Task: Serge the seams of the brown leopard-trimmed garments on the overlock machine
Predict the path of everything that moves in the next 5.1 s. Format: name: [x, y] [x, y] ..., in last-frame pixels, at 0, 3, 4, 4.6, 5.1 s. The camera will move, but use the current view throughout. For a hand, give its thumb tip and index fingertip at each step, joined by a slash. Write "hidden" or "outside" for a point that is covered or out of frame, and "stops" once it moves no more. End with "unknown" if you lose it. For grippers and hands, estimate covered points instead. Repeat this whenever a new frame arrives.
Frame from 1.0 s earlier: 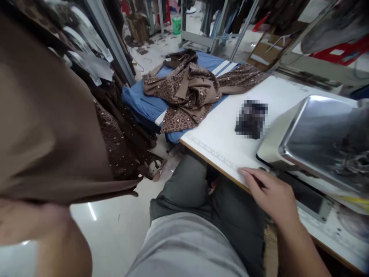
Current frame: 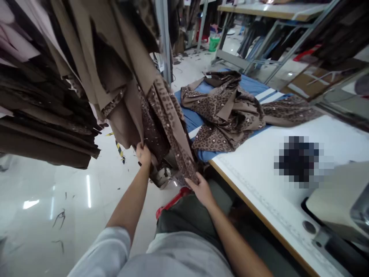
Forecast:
brown leopard-trimmed garment: [144, 104] [337, 197] outside outside [329, 207]
left hand: [145, 141]/[142, 141] [298, 105]/[285, 76] outside outside [363, 224]/[307, 211]
right hand: [188, 175]/[187, 175] outside outside outside [311, 256]/[302, 250]

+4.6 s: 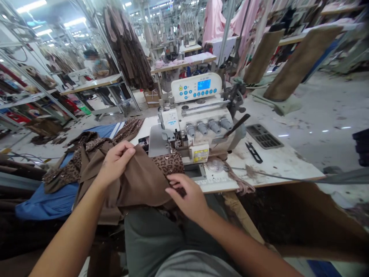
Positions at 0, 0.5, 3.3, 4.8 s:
brown leopard-trimmed garment: [127, 183] [129, 185] [145, 157] [138, 165]
left hand: [136, 148]/[134, 153] [108, 197]/[99, 212] [175, 181]/[175, 163] [118, 184]/[118, 180]
right hand: [165, 191]/[164, 181] [165, 202]/[166, 202] [179, 174]/[184, 187] [177, 194]/[192, 209]

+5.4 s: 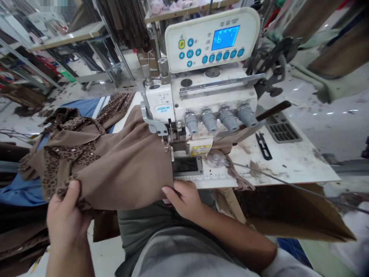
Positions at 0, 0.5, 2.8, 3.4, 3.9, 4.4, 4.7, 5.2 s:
brown leopard-trimmed garment: [112, 165] [123, 148] [109, 179] [155, 213] [128, 226] [146, 197] [147, 192] [139, 201]
right hand: [164, 187]/[176, 200] [163, 201]/[171, 209] [170, 170]/[169, 174] unknown

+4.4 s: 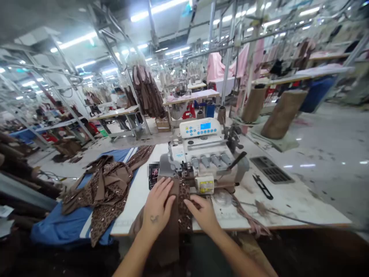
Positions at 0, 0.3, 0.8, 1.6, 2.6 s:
brown leopard-trimmed garment: [167, 227] [169, 220] [162, 228] [173, 222] [161, 213]
left hand: [172, 197]/[174, 183] [169, 181]/[168, 181] [165, 183]/[163, 184] [175, 184]/[175, 184] [139, 250]/[133, 240]
right hand: [184, 200]/[185, 208] [190, 205]/[188, 204] [164, 219]/[173, 229] [183, 222]/[195, 239] [181, 221]/[192, 239]

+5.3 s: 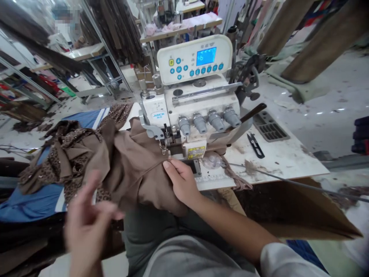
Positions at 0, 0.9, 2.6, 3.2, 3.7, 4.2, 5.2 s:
brown leopard-trimmed garment: [130, 165] [126, 157] [125, 166] [108, 163] [128, 145] [124, 140] [106, 145]
right hand: [165, 162]/[169, 175] [165, 184]/[179, 194] [164, 189]/[179, 202] [162, 184]/[178, 194] [163, 193]/[172, 206] [161, 179]/[174, 195] [163, 176]/[160, 186]

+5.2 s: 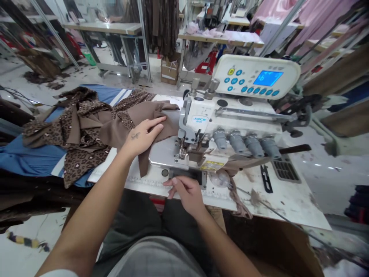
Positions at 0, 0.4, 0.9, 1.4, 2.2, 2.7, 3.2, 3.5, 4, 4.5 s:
brown leopard-trimmed garment: [127, 127] [135, 133] [172, 212] [117, 233] [149, 194] [143, 199] [152, 200] [158, 193] [162, 184] [157, 179]
left hand: [162, 125]/[165, 118] [166, 188]/[164, 181] [162, 202]/[162, 184] [149, 232]/[158, 194] [166, 157]/[170, 148] [161, 158]/[156, 159] [175, 158]/[172, 156] [173, 157]/[165, 156] [178, 147]/[172, 147] [151, 169]/[148, 153]

